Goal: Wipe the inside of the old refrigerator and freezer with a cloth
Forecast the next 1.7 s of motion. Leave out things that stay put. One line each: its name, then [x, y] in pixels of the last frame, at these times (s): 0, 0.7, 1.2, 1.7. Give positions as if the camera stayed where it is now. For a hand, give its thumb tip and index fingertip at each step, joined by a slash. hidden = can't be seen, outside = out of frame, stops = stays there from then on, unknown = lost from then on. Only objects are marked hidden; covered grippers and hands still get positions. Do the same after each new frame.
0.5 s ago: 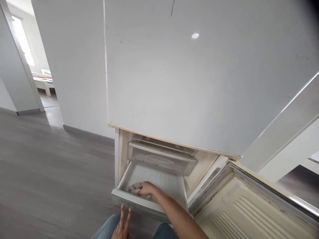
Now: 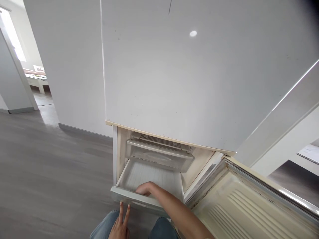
white cleaning cloth: [136, 187] [136, 188] [138, 187] [170, 189]
left hand: [122, 227]/[129, 206] [122, 227]/[128, 206] [122, 223]/[128, 204] [125, 220]/[128, 204]

